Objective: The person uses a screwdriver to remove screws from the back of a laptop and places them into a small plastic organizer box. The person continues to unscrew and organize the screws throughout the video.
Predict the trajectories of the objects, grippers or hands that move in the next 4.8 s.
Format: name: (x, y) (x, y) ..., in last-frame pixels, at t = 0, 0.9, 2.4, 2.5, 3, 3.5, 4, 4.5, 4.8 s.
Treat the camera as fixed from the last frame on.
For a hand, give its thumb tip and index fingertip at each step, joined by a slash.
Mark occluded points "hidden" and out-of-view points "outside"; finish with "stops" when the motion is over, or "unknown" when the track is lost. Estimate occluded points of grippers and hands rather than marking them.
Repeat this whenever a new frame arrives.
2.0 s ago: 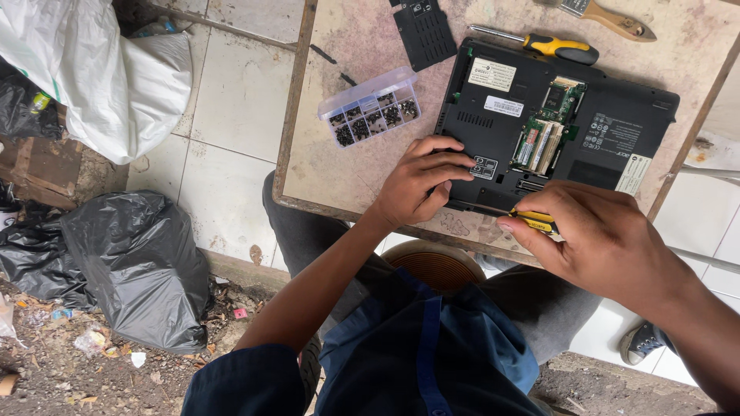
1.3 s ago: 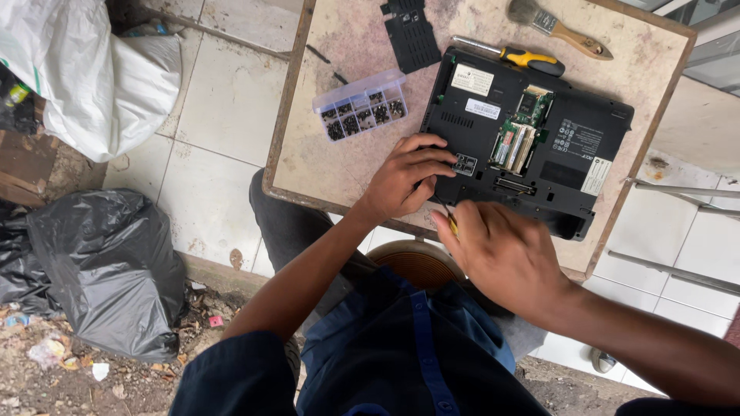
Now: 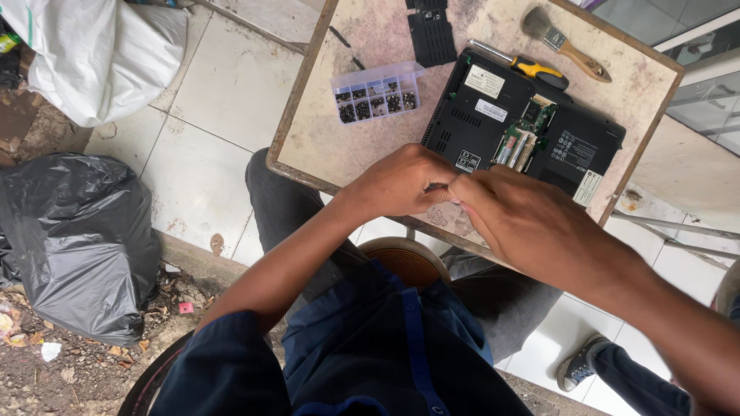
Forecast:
yellow and black screwdriver with thin shaft: (451, 191) (468, 188) hidden hidden (476, 189) (475, 203) (469, 193) (442, 183) (437, 183)
left hand: (461, 198)/(452, 198) (474, 196)/(481, 189) (467, 190)/(463, 188) (464, 192)/(464, 194) (466, 193)/(466, 190) (458, 195)/(464, 196) (463, 191)/(457, 196) (452, 185)/(436, 189) (434, 184)/(425, 192)
right hand: (469, 206)/(470, 208) (481, 196)/(486, 200) (479, 199)/(482, 194) (486, 199)/(475, 194) (471, 193)/(485, 185) (452, 215)/(455, 174) (452, 208)/(472, 161) (490, 213)/(468, 180) (496, 204)/(434, 168)

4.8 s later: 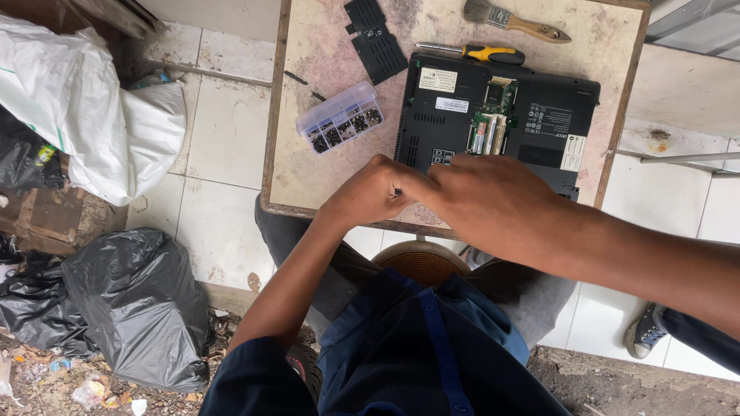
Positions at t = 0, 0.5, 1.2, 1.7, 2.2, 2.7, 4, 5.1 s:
yellow and black screwdriver with thin shaft: (405, 190) (395, 193) (401, 191) (405, 189) (425, 189) (435, 182) (423, 190) (437, 185)
left hand: (409, 189)/(401, 199) (402, 191)/(416, 203) (411, 184)/(392, 190) (435, 192)/(419, 192) (431, 188)/(413, 195) (436, 184)/(429, 190) (424, 184)/(426, 192) (412, 182)/(436, 185)
right hand: (462, 196)/(394, 178) (460, 214)/(404, 194) (448, 194)/(422, 174) (425, 216)/(431, 182) (425, 201)/(439, 178) (438, 190)/(458, 187) (454, 197)/(457, 209) (435, 196)/(452, 185)

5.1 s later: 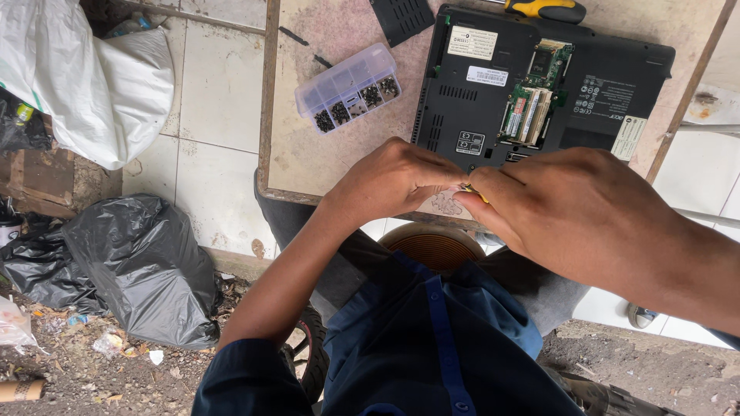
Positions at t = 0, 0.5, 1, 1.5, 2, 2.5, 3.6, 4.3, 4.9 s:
left hand: (438, 176)/(468, 185) (436, 180)/(462, 191) (431, 172)/(468, 182) (434, 183)/(458, 195) (464, 188)/(438, 185) (450, 183)/(442, 189) (447, 173)/(456, 195) (460, 174)/(456, 194) (436, 183)/(460, 202)
right hand: (469, 204)/(491, 191) (464, 208)/(514, 221) (477, 208)/(498, 198) (484, 218)/(446, 198) (461, 197)/(471, 171) (459, 231)/(457, 186) (472, 191)/(493, 196) (478, 201)/(487, 192) (463, 204)/(476, 208)

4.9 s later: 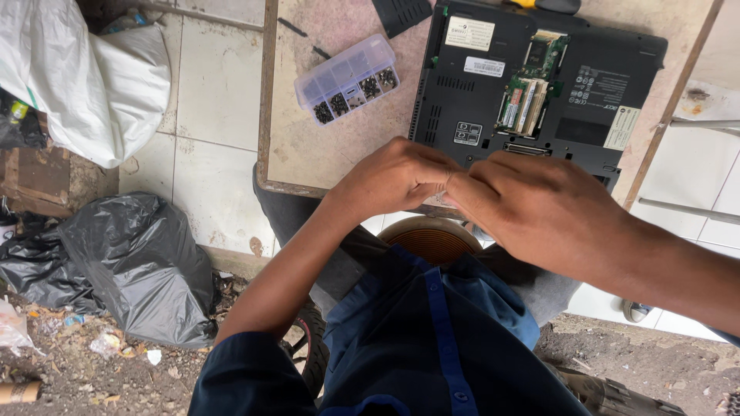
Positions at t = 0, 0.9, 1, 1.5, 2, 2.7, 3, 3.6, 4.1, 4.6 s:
yellow and black screwdriver with thin shaft: hidden hidden hidden (489, 160) (480, 164) (520, 164) (512, 163) (516, 172) (520, 176) (542, 174)
left hand: (434, 174)/(458, 192) (463, 175)/(448, 186) (468, 179)/(452, 185) (428, 173)/(443, 139) (433, 158)/(440, 138) (401, 96)/(405, 93) (394, 88)/(397, 85) (380, 58)/(377, 36) (387, 65)/(382, 33) (376, 72)/(384, 49)
right hand: (461, 192)/(474, 196) (468, 186)/(503, 190) (473, 187)/(503, 188) (495, 183)/(512, 165) (484, 183)/(512, 170) (506, 159)/(532, 166) (506, 161)/(528, 162) (505, 176)/(532, 171) (510, 180)/(534, 175) (533, 174)/(556, 178)

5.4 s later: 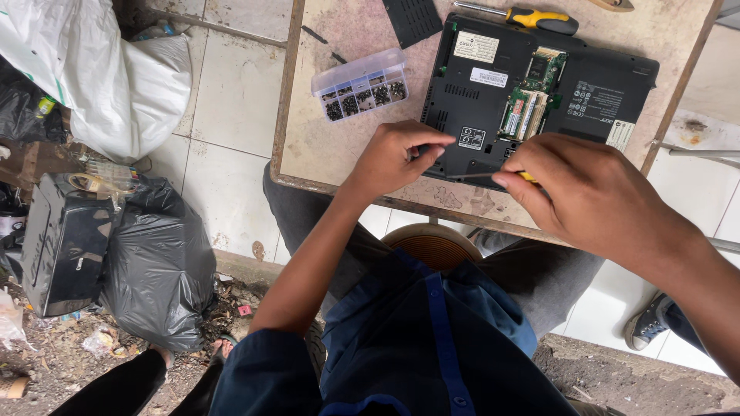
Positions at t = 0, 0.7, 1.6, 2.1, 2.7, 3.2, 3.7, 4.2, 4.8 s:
yellow and black screwdriver with thin shaft: (516, 176) (533, 163) (445, 190) (432, 183) (439, 178) (426, 175) (425, 168) (425, 161) (435, 176)
left hand: (440, 148)/(455, 139) (429, 144)/(434, 163) (405, 131)/(419, 156) (429, 182)/(439, 173) (427, 173)/(433, 178) (432, 174)/(424, 180) (426, 174)/(412, 178) (435, 173)/(438, 175) (436, 180)/(442, 181)
right hand: (503, 179)/(522, 177) (532, 185)/(525, 156) (430, 204)/(450, 186) (413, 198)/(435, 179) (427, 198)/(429, 169) (448, 185)/(436, 184) (455, 180)/(408, 169) (427, 173)/(430, 158) (417, 196)/(432, 165)

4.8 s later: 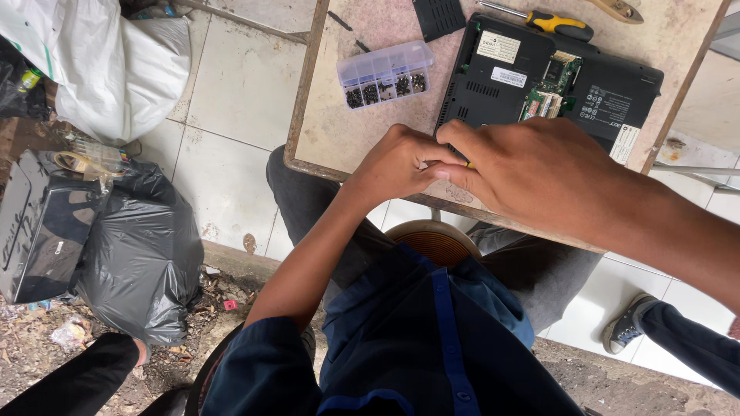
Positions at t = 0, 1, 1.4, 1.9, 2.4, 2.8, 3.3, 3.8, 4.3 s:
yellow and black screwdriver with thin shaft: (465, 163) (462, 162) (457, 165) (465, 155) (478, 167) (483, 163) (480, 161) (477, 171) (486, 165)
left hand: (460, 169)/(464, 172) (429, 157)/(461, 163) (452, 165)/(464, 163) (459, 161)/(430, 171) (461, 167)/(450, 173) (466, 168)/(466, 164) (460, 163)/(474, 162) (460, 169)/(455, 165) (464, 163)/(470, 163)
right hand: (446, 181)/(462, 152) (486, 188)/(429, 159) (489, 177)/(427, 172) (476, 182)/(436, 170) (470, 172)/(469, 166) (459, 161)/(480, 151) (469, 166)/(482, 138) (467, 175)/(472, 163) (474, 167)/(490, 154)

